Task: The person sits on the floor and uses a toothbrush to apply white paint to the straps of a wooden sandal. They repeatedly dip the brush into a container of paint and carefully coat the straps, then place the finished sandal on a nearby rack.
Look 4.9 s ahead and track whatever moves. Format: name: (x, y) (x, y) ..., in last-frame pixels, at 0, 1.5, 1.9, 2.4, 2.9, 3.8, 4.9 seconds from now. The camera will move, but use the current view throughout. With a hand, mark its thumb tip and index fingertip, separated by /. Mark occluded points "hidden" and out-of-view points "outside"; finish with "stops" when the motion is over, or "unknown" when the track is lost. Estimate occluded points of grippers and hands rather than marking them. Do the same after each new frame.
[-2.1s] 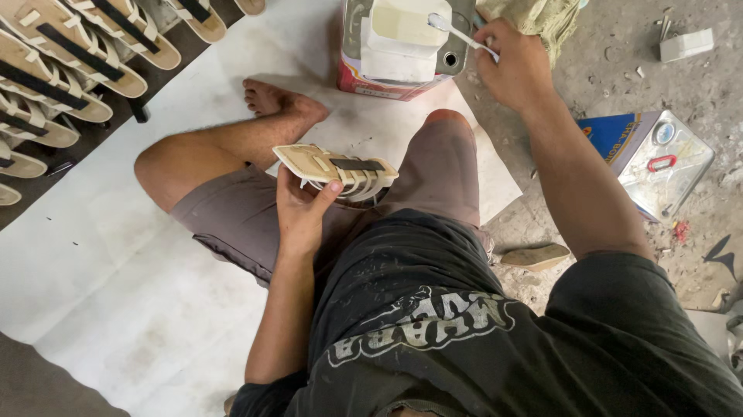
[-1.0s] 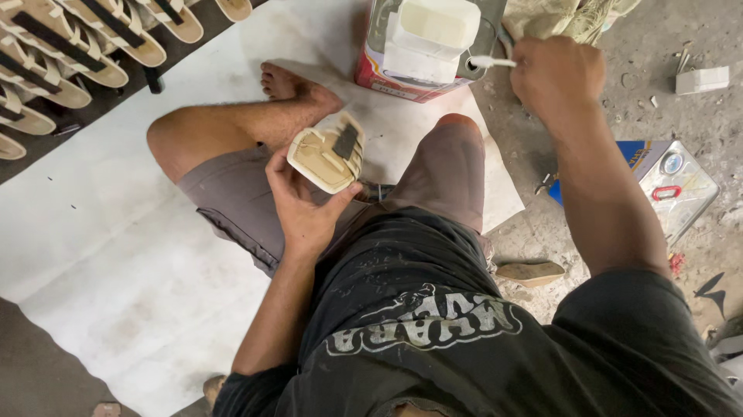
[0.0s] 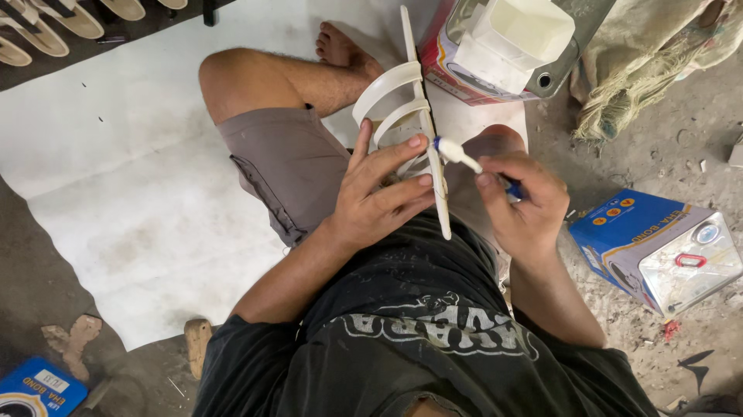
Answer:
white and blue toothbrush: (476, 167) (481, 194) (478, 209) (483, 196) (488, 175) (483, 197) hidden
white strappy sandal with tan sole: (420, 122) (433, 147) (441, 178) (439, 191) (434, 193) (423, 197) (400, 193)
left hand: (437, 202)/(427, 179) (440, 218)/(427, 170) (447, 236)/(427, 150) (447, 251)/(426, 145) (414, 216)/(424, 126) (392, 194)/(420, 112) (359, 133)/(413, 146)
right hand: (485, 175)/(490, 165) (485, 198)/(492, 187) (484, 206)/(489, 196) (485, 194)/(491, 185) (489, 175)/(501, 166) (497, 186)/(500, 175) (574, 60)/(576, 56)

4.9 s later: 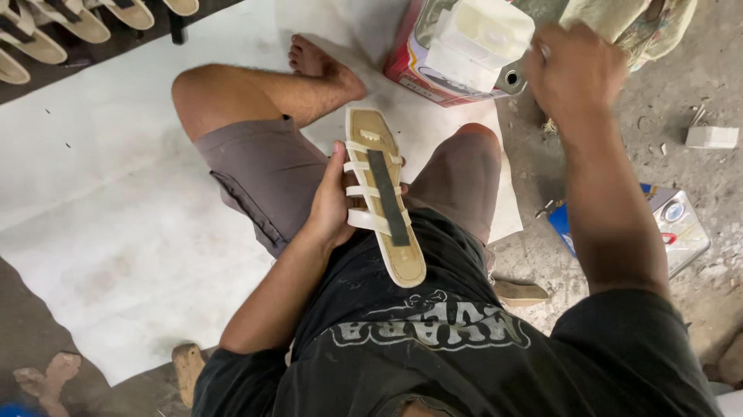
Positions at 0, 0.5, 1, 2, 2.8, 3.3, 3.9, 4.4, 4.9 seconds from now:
white and blue toothbrush: hidden (461, 161) (454, 165) (450, 159) (512, 22) (493, 122) (451, 181) (500, 135) (509, 22)
white strappy sandal with tan sole: (382, 197) (417, 200) (404, 200) (408, 202) (400, 214) (384, 165) (394, 166) (406, 206) (402, 199)
left hand: (335, 142)/(391, 149) (393, 170)/(395, 112) (381, 175)/(382, 114) (369, 162)/(379, 111) (377, 192)/(383, 136) (363, 169)/(338, 100) (383, 175)/(344, 98) (399, 235)/(387, 144) (390, 239)/(379, 146)
right hand: (538, 55)/(540, 50) (464, 166)/(466, 155) (467, 167)/(469, 157) (458, 162)/(462, 151) (525, 29)/(522, 29) (500, 127)/(498, 118) (458, 181)/(459, 174) (504, 136)/(507, 126) (520, 27)/(520, 27)

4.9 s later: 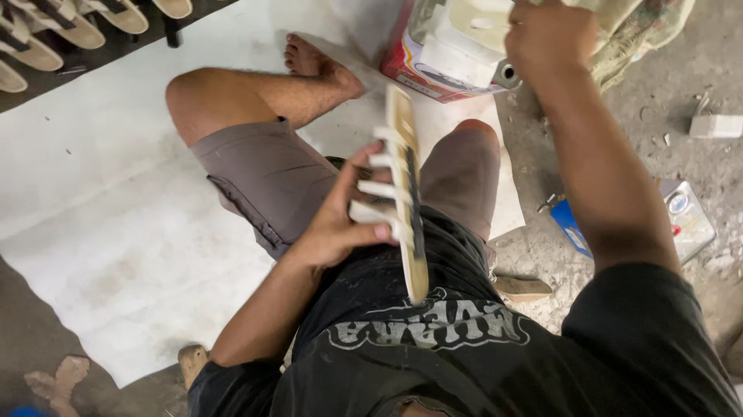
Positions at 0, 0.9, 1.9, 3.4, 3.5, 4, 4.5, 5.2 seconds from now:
white and blue toothbrush: (506, 22) (452, 175) (463, 198) (515, 8) (521, 8) (466, 166) (452, 177) (481, 123)
white strappy sandal with tan sole: (403, 195) (389, 134) (384, 128) (386, 135) (381, 136) (396, 136) (401, 136) (423, 151)
left hand: (392, 234)/(379, 143) (393, 184)/(343, 90) (382, 168)/(333, 90) (402, 158)/(372, 102) (396, 160)/(368, 109) (398, 165)/(388, 159) (406, 168)/(400, 160) (422, 187)/(412, 119)
right hand: (517, 27)/(517, 27) (459, 176)/(460, 169) (473, 191)/(475, 184) (505, 33)/(504, 20) (513, 31)/(511, 20) (473, 172)/(468, 157) (458, 183)/(459, 171) (485, 135)/(491, 119)

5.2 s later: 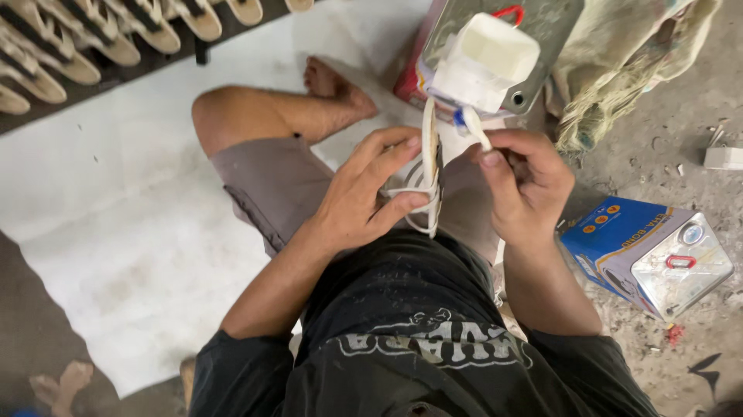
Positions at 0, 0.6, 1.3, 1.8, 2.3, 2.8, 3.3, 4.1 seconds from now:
white and blue toothbrush: (485, 144) (480, 147) (473, 164) (475, 165) (468, 179) (470, 178) (454, 210) (516, 103)
white strappy sandal with tan sole: (428, 169) (432, 180) (428, 174) (429, 177) (420, 156) (419, 154) (415, 147) (403, 137)
left hand: (425, 203)/(419, 139) (423, 200)/(419, 122) (403, 176)/(390, 95) (401, 177)/(388, 95) (388, 158)/(364, 81) (385, 159)/(359, 77) (371, 154)/(335, 75) (383, 174)/(348, 104)
right hand: (489, 156)/(495, 141) (484, 154)/(486, 142) (480, 159)/(484, 152) (484, 160)/(489, 154) (471, 172)/(478, 168) (477, 176)/(481, 169) (459, 200)/(466, 192) (517, 140)/(476, 111)

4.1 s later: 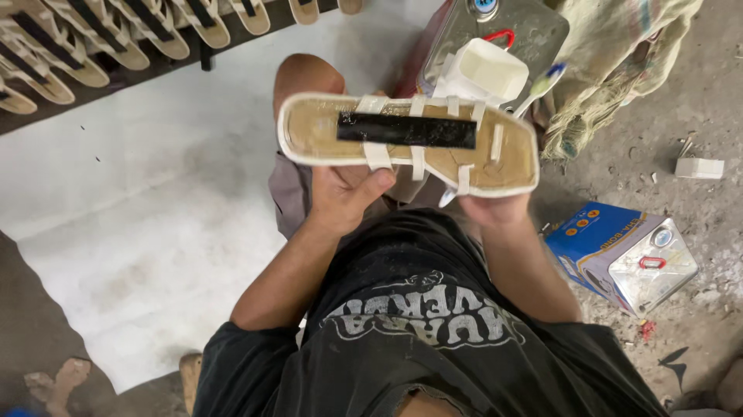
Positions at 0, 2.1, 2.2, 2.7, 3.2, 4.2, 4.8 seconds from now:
white and blue toothbrush: (519, 111) (515, 103) (506, 115) (471, 127) (489, 121) hidden (462, 187)
white strappy sandal with tan sole: (409, 141) hidden outside outside hidden hidden hidden
white strappy sandal with tan sole: hidden outside outside outside (400, 86) (370, 138) (404, 126)
left hand: (393, 174)/(360, 105) outside outside outside (376, 139)/(394, 135) (389, 170)/(341, 104) (407, 194)/(408, 193)
right hand: (520, 147)/(480, 118) (479, 119)/(492, 115) (471, 125)/(484, 121) (431, 149)/(448, 148) (431, 176)/(461, 145) (509, 119)/(509, 108) (472, 196)/(472, 181)

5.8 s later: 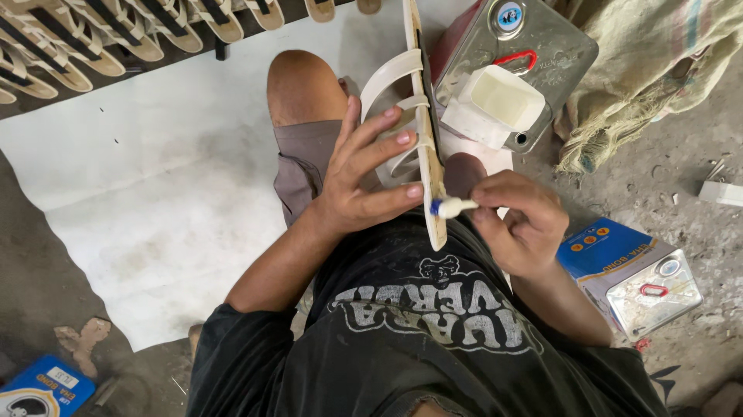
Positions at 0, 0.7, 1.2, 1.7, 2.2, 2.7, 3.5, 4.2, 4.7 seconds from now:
white and blue toothbrush: (474, 205) (476, 210) (480, 189) (487, 186) (492, 170) (498, 176) (474, 170) (523, 86) (522, 151)
white strappy sandal with tan sole: (423, 125) (417, 124) (434, 168) (430, 170) (431, 189) (428, 195) (427, 201) (406, 186) (420, 184)
left hand: (426, 198)/(419, 189) (432, 193)/(419, 170) (441, 224)/(425, 156) (439, 225)/(418, 124) (412, 206)/(428, 104) (409, 203)/(430, 102) (381, 176)/(426, 105) (364, 128)/(420, 143) (384, 135)/(405, 107)
right hand: (477, 209)/(482, 196) (477, 208)/(485, 198) (484, 189)/(492, 180) (489, 184)/(500, 173) (499, 165)/(510, 158) (503, 167)/(515, 162) (496, 151)/(500, 140) (525, 89)/(528, 82) (529, 155)/(529, 146)

